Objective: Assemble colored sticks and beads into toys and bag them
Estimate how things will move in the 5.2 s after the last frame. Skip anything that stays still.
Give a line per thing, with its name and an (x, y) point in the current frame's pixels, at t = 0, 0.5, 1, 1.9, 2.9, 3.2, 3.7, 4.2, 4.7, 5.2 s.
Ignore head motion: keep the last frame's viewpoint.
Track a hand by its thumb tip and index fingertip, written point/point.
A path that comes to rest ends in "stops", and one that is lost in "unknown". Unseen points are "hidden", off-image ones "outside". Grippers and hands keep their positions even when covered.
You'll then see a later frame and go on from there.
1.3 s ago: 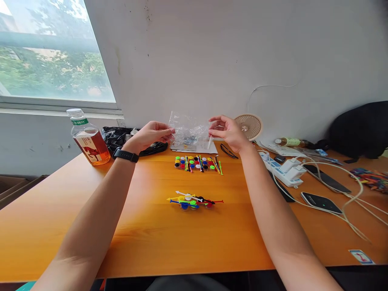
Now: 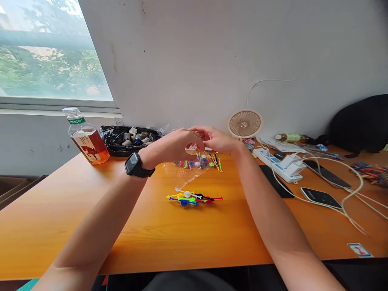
clear plastic bag: (187, 167) (192, 164) (196, 160) (189, 149) (181, 143) (181, 152) (183, 159) (183, 161) (181, 166) (178, 167)
left hand: (197, 157)/(202, 154) (193, 159)/(197, 157) (194, 138)/(196, 138) (194, 134)/(195, 137) (180, 132)/(179, 134) (184, 141)/(186, 143) (189, 140)/(187, 143) (188, 146)/(187, 145) (193, 155)/(184, 154) (200, 157)/(189, 156)
right hand: (194, 148)/(185, 137) (194, 145)/(185, 134) (204, 117)/(189, 129) (200, 146)/(181, 138) (188, 141)/(185, 124) (195, 139)/(188, 125) (191, 145)/(191, 148) (194, 142)/(193, 142) (193, 156)/(191, 153) (199, 175)/(184, 167)

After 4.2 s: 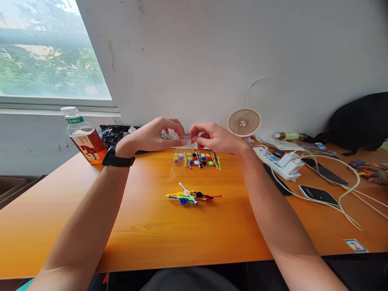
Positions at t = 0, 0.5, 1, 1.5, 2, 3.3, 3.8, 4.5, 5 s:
clear plastic bag: (182, 159) (180, 164) (176, 165) (175, 154) (178, 148) (165, 147) (165, 143) (169, 148) (159, 145)
left hand: (186, 144)/(185, 143) (192, 153)/(182, 153) (198, 155)/(187, 154) (186, 154)/(194, 133) (183, 157)/(194, 141) (166, 165)/(176, 142) (166, 161)/(174, 138) unknown
right hand: (192, 140)/(191, 140) (191, 154)/(190, 152) (197, 173)/(183, 166) (191, 155)/(178, 153) (194, 164)/(174, 149) (179, 193)/(176, 188) (175, 164)/(177, 161) (179, 157)/(180, 149) (186, 175)/(188, 170)

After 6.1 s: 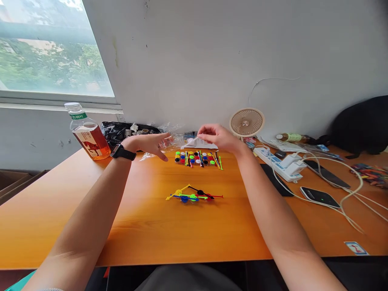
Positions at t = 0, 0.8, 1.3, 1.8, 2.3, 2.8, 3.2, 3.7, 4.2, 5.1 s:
clear plastic bag: (164, 144) (180, 145) (181, 144) (178, 150) (191, 147) (169, 134) (172, 137) (184, 151) (187, 153) (188, 149)
white stick-and-bead toy: (191, 141) (183, 141) (182, 142) (177, 146) (184, 150) (166, 139) (168, 143) (181, 155) (183, 158) hidden
yellow stick-and-bead toy: (178, 192) (178, 192) (178, 192) (178, 192) (178, 192) (178, 192) (179, 192) (196, 126) (196, 142) (196, 140)
left hand: (168, 160)/(174, 141) (181, 156)/(190, 141) (181, 155)/(189, 141) (181, 135)/(192, 134) (187, 155)/(191, 152) (169, 135)/(171, 138) (172, 142)/(170, 142) (183, 157)/(185, 152) (188, 160)/(191, 155) (188, 153)/(189, 155)
right hand: (198, 138)/(199, 139) (188, 140)/(191, 138) (186, 136)/(190, 143) (192, 137)/(194, 136) (205, 129)/(205, 128) (194, 155)/(194, 154) (186, 197)/(187, 188) (203, 124)/(203, 127) (203, 134)/(199, 138) (204, 134)/(200, 134)

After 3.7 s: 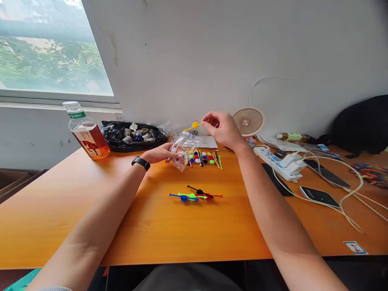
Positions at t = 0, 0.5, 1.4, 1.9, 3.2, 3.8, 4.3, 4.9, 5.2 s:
clear plastic bag: (184, 150) (186, 152) (187, 148) (188, 148) (189, 156) (189, 159) (192, 165) (192, 161) (191, 160)
yellow stick-and-bead toy: (195, 125) (195, 141) (195, 140) (189, 147) (184, 166) (183, 163) stops
left hand: (183, 156)/(185, 152) (187, 160)/(191, 154) (187, 152)/(188, 154) (188, 148)/(188, 151) (190, 160)/(192, 156) (188, 162)/(191, 158) (189, 168)/(193, 164) (189, 167)/(189, 166) (189, 165)/(191, 164)
right hand: (202, 123)/(202, 126) (202, 134)/(199, 137) (204, 133)/(199, 133) (192, 135)/(194, 139) (195, 136)/(202, 146) (199, 144)/(204, 148) (201, 146)/(205, 147) (207, 147)/(200, 143) (205, 143)/(199, 141)

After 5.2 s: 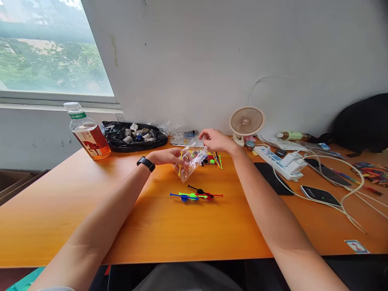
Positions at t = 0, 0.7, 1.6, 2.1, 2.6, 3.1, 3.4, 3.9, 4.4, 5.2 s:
clear plastic bag: (191, 159) (184, 164) (174, 165) (174, 165) (175, 164) (176, 166) (176, 166) (177, 165) (177, 166) (173, 159)
yellow stick-and-bead toy: (182, 162) (183, 170) (178, 174) stops
black stick-and-bead toy: (200, 191) (200, 191) (200, 191) (200, 192) (200, 193) (189, 151) (182, 135) (182, 150) (179, 169) (178, 163)
left hand: (189, 165)/(192, 163) (187, 143)/(187, 139) (170, 147)/(177, 147) (171, 148)/(179, 145) (173, 148)/(179, 145) (175, 148)/(180, 147) (174, 147)/(179, 147) (173, 147)/(180, 146) (174, 147)/(180, 148) (171, 146)/(179, 146)
right hand: (205, 143)/(199, 140) (191, 145)/(185, 137) (190, 189)/(190, 186) (193, 195)/(187, 190) (196, 200)/(188, 193) (185, 147)/(182, 142) (186, 131)/(190, 129) (185, 145)/(185, 144) (185, 152)/(182, 154) (178, 192)/(177, 187)

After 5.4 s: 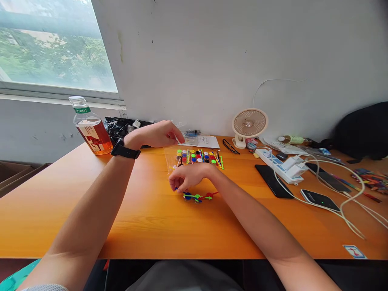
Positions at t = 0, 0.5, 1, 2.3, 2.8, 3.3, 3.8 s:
blue stick-and-bead toy: (187, 196) (190, 134) (186, 139) (181, 165) (183, 164) (181, 169) (182, 168)
right hand: (178, 194)/(177, 191) (192, 129)/(196, 128) (190, 137)/(188, 139) (182, 151)/(184, 155) (185, 149)/(187, 151) (186, 148)/(188, 149) (195, 207)/(186, 195)

